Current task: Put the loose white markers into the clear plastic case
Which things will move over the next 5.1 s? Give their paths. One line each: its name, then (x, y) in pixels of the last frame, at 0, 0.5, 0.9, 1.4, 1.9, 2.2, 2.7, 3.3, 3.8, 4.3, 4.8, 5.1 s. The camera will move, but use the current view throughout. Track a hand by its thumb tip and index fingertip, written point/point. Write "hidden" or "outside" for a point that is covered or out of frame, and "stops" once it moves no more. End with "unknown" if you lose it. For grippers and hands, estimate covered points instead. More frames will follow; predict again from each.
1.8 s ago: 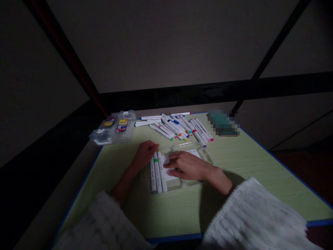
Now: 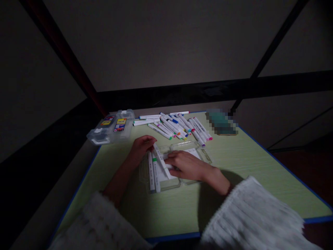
white marker with lime-green end: (162, 160) (160, 147) (166, 139) (175, 139) (175, 143) (175, 142) (175, 144) (170, 160) (169, 164) (164, 166) (162, 168) (161, 168)
left hand: (156, 141)/(156, 142) (148, 135)/(147, 136) (151, 137)/(149, 138) (160, 150)/(160, 145) (163, 162)/(167, 150) (165, 162)/(166, 151) (162, 151)/(165, 147) (160, 143)/(162, 138) (162, 144)/(162, 142) (163, 145)/(161, 144) stops
right hand: (169, 172)/(169, 170) (166, 159)/(160, 150) (174, 141)/(172, 140) (184, 132)/(183, 132) (182, 132)/(182, 137) (174, 139)/(176, 143) (175, 138)/(174, 145) (163, 155)/(164, 159) (161, 159)/(162, 160) (165, 159)/(164, 159) (166, 160)/(165, 162) (166, 161)/(165, 163)

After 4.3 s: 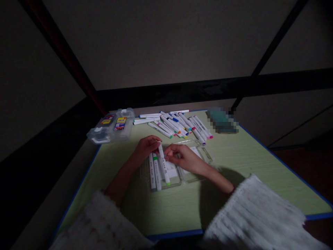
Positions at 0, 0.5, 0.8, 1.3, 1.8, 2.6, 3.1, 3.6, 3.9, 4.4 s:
white marker with lime-green end: (164, 165) (162, 166) (161, 167) (161, 170) (162, 171) (162, 171) (162, 171) (162, 172) (162, 171) (162, 167)
left hand: (163, 144)/(161, 143) (163, 145)/(162, 144) (161, 145)/(160, 145) (159, 148)/(160, 148) (159, 149)/(160, 149) (158, 152)/(160, 150) (158, 152)/(160, 150) (158, 152)/(160, 150) (158, 151)/(160, 149) (158, 148)/(160, 147)
right hand: (165, 158)/(164, 158) (166, 158)/(165, 161) (167, 159)/(165, 162) (166, 166)/(163, 167) (166, 166)/(162, 169) (166, 167)/(158, 166) (166, 167)/(159, 167) (166, 166)/(160, 167) (166, 166)/(159, 167) (167, 163)/(160, 164)

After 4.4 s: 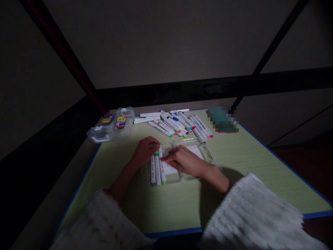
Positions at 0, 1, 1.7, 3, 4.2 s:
white marker with lime-green end: (162, 165) (163, 164) (162, 164) (156, 170) (156, 170)
right hand: (166, 162)/(159, 163) (167, 161)/(161, 161) (167, 161)/(161, 161) (172, 152)/(168, 148) (162, 142)/(166, 141)

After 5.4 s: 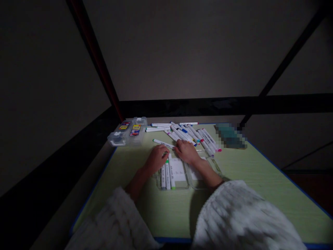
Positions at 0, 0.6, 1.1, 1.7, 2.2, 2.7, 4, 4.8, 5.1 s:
white marker with green ends: (166, 144) (167, 143) (174, 144) (184, 151) (191, 157) (182, 169) (179, 173) (182, 175) (182, 175)
left hand: (167, 153)/(170, 154) (164, 151)/(168, 145) (162, 149)/(166, 138) (180, 161)/(183, 152) (189, 173)/(189, 153) (185, 163)/(182, 151) (181, 163)/(179, 158) (180, 165)/(180, 156) (182, 166)/(180, 157)
right hand: (175, 147)/(177, 146) (174, 146)/(176, 146) (185, 148)/(185, 149) (196, 138)/(199, 137) (191, 140)/(194, 137) (181, 149)/(183, 145) (178, 156)/(177, 152) (179, 158)/(176, 155) (179, 158)/(176, 155)

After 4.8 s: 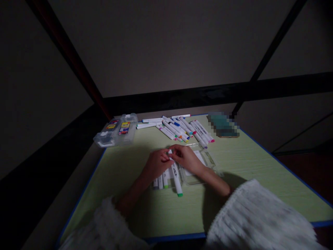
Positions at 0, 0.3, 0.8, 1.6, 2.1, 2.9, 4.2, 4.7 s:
white marker with green ends: (175, 174) (175, 173) (175, 173) (175, 173) (176, 174) (176, 173) (183, 164) (175, 161)
right hand: (171, 155)/(168, 152) (171, 155)/(168, 152) (170, 155)/(168, 152) (172, 152)/(166, 152) (172, 154)/(167, 152) (171, 155)/(168, 154) (174, 148)/(170, 145) (174, 144)/(174, 136)

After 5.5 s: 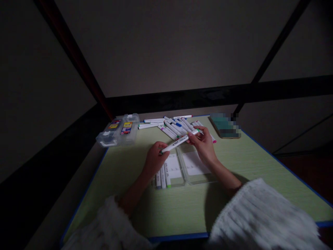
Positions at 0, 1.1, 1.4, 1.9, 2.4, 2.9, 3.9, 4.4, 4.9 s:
white marker with green ends: (179, 142) (175, 136) (174, 136) (173, 139) stops
left hand: (168, 153)/(167, 148) (165, 149)/(158, 141) (164, 149)/(158, 140) (161, 151)/(160, 145) (162, 153)/(162, 150) stops
right hand: (189, 133)/(195, 128) (190, 134)/(194, 131) (189, 136)/(189, 131) (186, 141)/(187, 135) (186, 145)/(187, 137) (185, 146)/(188, 138) (185, 146)/(187, 142) stops

